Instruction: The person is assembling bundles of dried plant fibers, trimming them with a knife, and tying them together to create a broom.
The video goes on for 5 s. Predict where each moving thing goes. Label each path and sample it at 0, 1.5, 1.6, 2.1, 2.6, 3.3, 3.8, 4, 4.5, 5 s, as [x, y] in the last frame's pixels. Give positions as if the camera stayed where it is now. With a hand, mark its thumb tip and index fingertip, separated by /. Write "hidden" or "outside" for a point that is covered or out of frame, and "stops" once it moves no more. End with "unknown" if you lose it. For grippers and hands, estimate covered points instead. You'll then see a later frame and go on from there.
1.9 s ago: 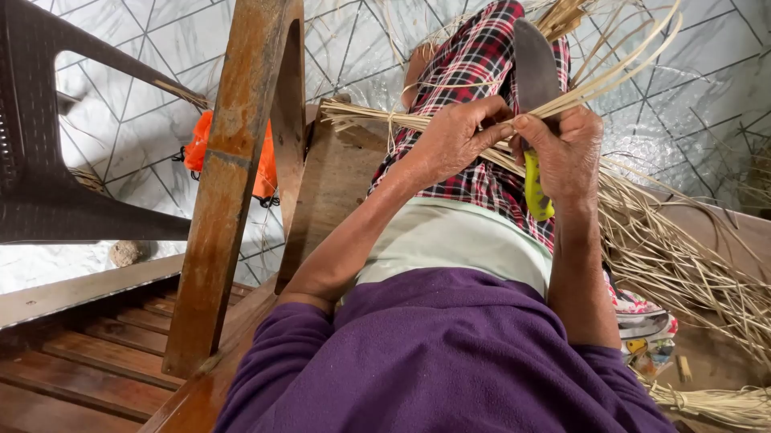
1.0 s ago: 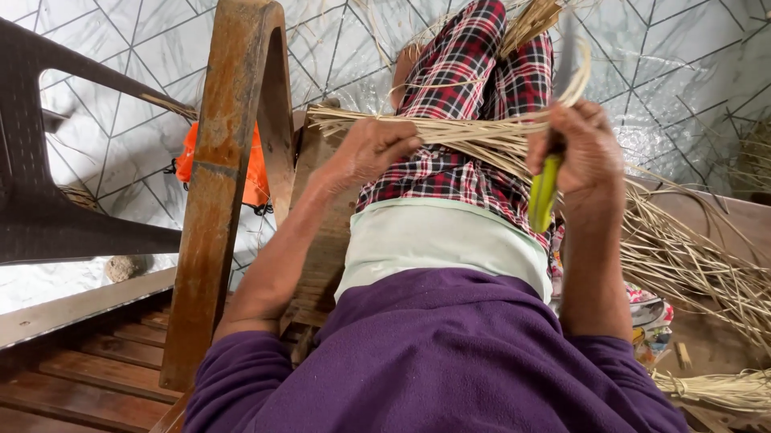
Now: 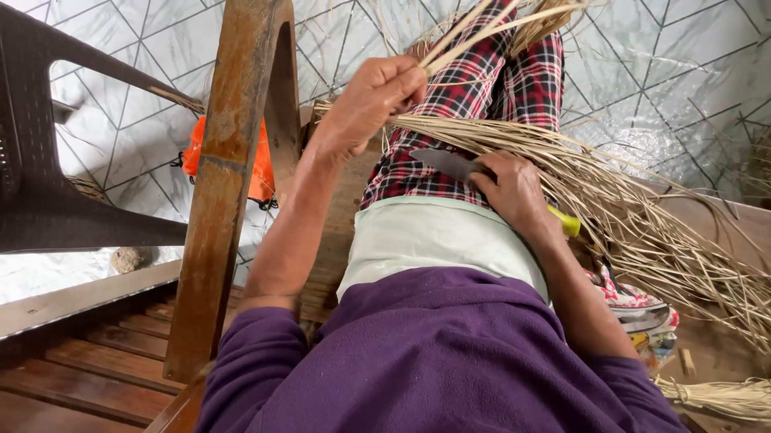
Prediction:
knife with yellow-green handle: [476, 176] [499, 184] stops
few long thin fiber strips: [464, 42] [440, 13] [456, 30] [539, 79] [523, 43] [476, 101] [450, 119] [468, 109] [478, 106] [480, 118]
left hand: [421, 74]/[419, 101] [386, 43]/[386, 68] [420, 59]/[417, 82] [459, 108]/[445, 120] [385, 89]/[378, 70] [490, 125]/[517, 100] [488, 128]/[516, 130] [467, 101]/[478, 119] [324, 14]/[342, 30] [323, 30]/[344, 50]

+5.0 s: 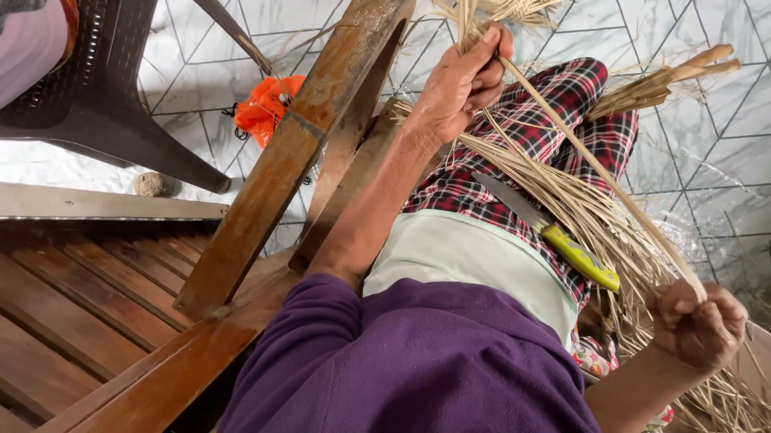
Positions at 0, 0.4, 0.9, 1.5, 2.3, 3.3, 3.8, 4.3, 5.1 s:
few long thin fiber strips: [590, 159] [580, 151] [606, 146] [599, 162] [601, 165] [583, 187] [556, 179] [589, 181] [583, 183]
left hand: [495, 32]/[505, 56] [491, 32]/[506, 55] [491, 52]/[507, 74] [489, 66]/[509, 82] [469, 54]/[484, 76] [451, 45]/[461, 64] [437, 35]/[448, 57] [439, 40]/[449, 57] [433, 42]/[443, 62]
right hand: [711, 308]/[712, 294] [667, 286]/[676, 288] [729, 293]/[733, 297] [716, 299]/[717, 306] [718, 316]/[724, 325] outside/[744, 382] unknown

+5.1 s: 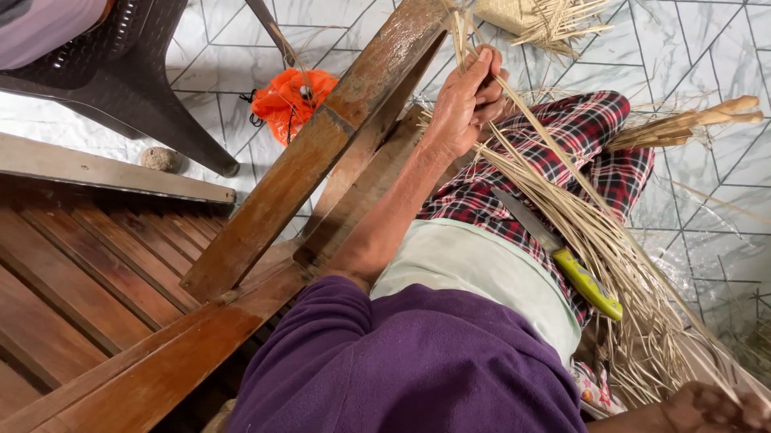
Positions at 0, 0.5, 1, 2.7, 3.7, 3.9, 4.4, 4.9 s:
large bundle of dried fibers: [587, 235] [587, 235] [587, 235] [587, 235] [587, 235] [616, 233] [606, 193] [592, 177]
few long thin fiber strips: [608, 210] [616, 210] [623, 209] [523, 172] [534, 139] [537, 137] [595, 142] [583, 164]
thin fiber binding strand: hidden hidden hidden hidden [487, 149] [487, 149] [547, 150] [543, 164]
left hand: [489, 55]/[496, 76] [487, 57]/[498, 75] [491, 59]/[501, 77] [490, 116]/[510, 127] [463, 130]/[460, 143] [484, 133]/[485, 141] [533, 144]/[542, 140] [533, 148]/[541, 142]
right hand: outside/[763, 413] [770, 431]/[764, 428] outside [690, 254]/[674, 244] [544, 150]/[536, 153] [544, 146]/[537, 151] [583, 154]/[580, 155] [557, 164]/[559, 168]

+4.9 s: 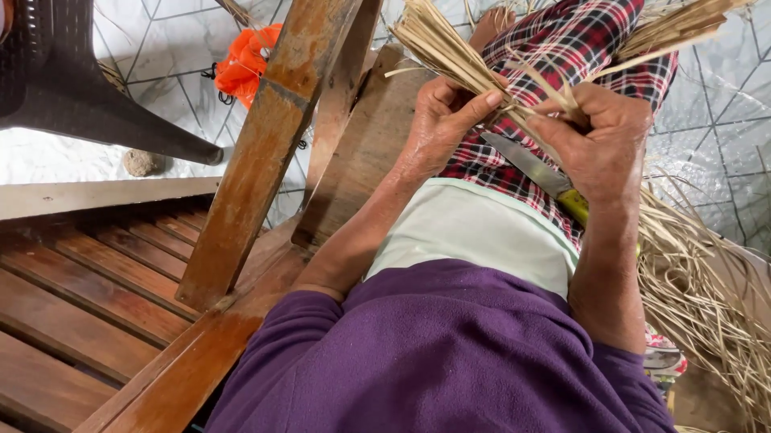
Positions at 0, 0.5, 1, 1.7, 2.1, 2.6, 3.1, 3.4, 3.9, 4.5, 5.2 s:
large bundle of dried fibers: [554, 150] [552, 151] [531, 136] [543, 149] [577, 168] [573, 168] [570, 159] [539, 131] [589, 169] [625, 190] [542, 129]
few long thin fiber strips: [566, 102] [567, 111] [543, 109] [557, 86] [587, 77] [632, 65] [579, 91] [539, 128] [644, 84] [537, 94] [560, 93]
thin fiber binding strand: [518, 109] [519, 112] [515, 107] [525, 100] [570, 61] [561, 87] [537, 106] [548, 107] [567, 110] hidden hidden
left hand: [497, 97]/[507, 87] [498, 96]/[504, 92] [505, 103]/[501, 102] [506, 101]/[504, 97] [495, 103]/[500, 97] [489, 98]/[495, 93] [494, 97]/[495, 91] [494, 93]/[492, 94] [500, 95]/[505, 95] [504, 99]/[507, 90] [500, 91]/[510, 63]
right hand: [534, 107]/[537, 113] [533, 121]/[540, 118] [523, 100]/[529, 91] [566, 70]/[563, 85] outside/[716, 38] [656, 69]/[625, 79] [576, 106]/[568, 97] [534, 131]/[533, 140] [624, 116]/[605, 127] [521, 107]/[535, 128] [538, 116]/[547, 130]

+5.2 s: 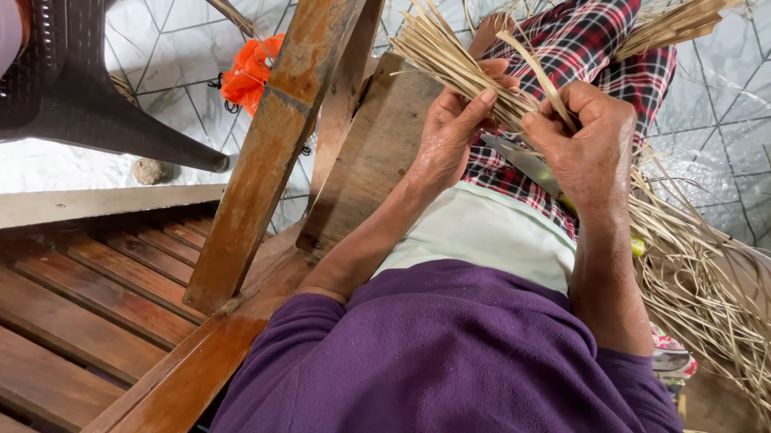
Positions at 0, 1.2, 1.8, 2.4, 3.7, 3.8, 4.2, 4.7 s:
large bundle of dried fibers: [530, 126] [597, 183] [592, 182] [587, 181] [611, 188] [533, 153] [569, 167] [573, 170]
few long thin fiber strips: [552, 94] [496, 100] [491, 102] [477, 86] [475, 64] [472, 60] [455, 66] hidden
thin fiber binding strand: hidden hidden hidden hidden [509, 110] [510, 120] [513, 140] [516, 161]
left hand: [492, 92]/[502, 65] [486, 91]/[498, 82] [488, 101]/[500, 86] [479, 106]/[495, 96] [478, 101]/[492, 107] [475, 101]/[489, 108] [456, 99]/[465, 107] [462, 88]/[473, 88]
right hand: [531, 116]/[540, 130] [495, 119]/[501, 118] [489, 112]/[490, 110] [471, 115]/[477, 110] [537, 95]/[531, 96] [552, 90]/[548, 93] unknown

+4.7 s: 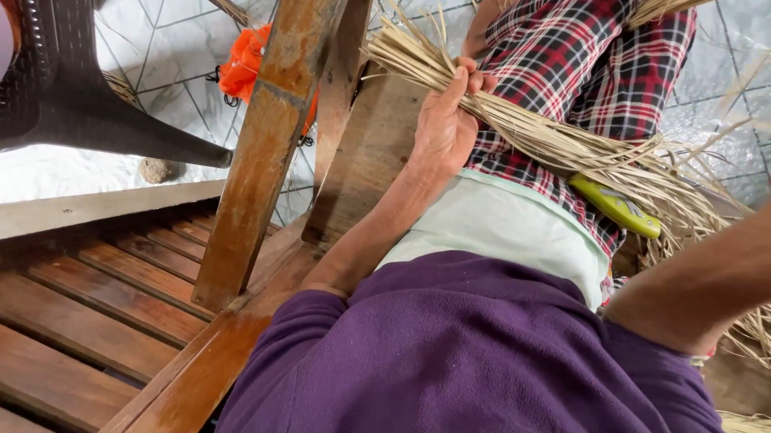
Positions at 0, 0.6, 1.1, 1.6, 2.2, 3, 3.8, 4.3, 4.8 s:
large bundle of dried fibers: [578, 152] [575, 152] [543, 143] [560, 152] [632, 160] [643, 164] [588, 148] [618, 155] [608, 155]
thin fiber binding strand: [518, 144] [528, 149] [512, 97] [496, 100] [518, 94] [522, 98] [514, 67] [506, 70] [521, 62]
left hand: [457, 69]/[469, 69] [479, 88]/[492, 90] [496, 101]/[491, 96] [491, 77]/[492, 86] [494, 54]/[498, 60] [500, 57]/[505, 70] [502, 84]/[487, 84] [493, 80]/[475, 81] [487, 80]/[490, 80]
right hand: [727, 78]/[739, 48] outside/[652, 20] [562, 37]/[551, 29] [501, 78]/[518, 105] [522, 107]/[516, 85] [516, 90]/[514, 99] [530, 45]/[537, 49] [509, 76]/[512, 85] [494, 72]/[510, 101]

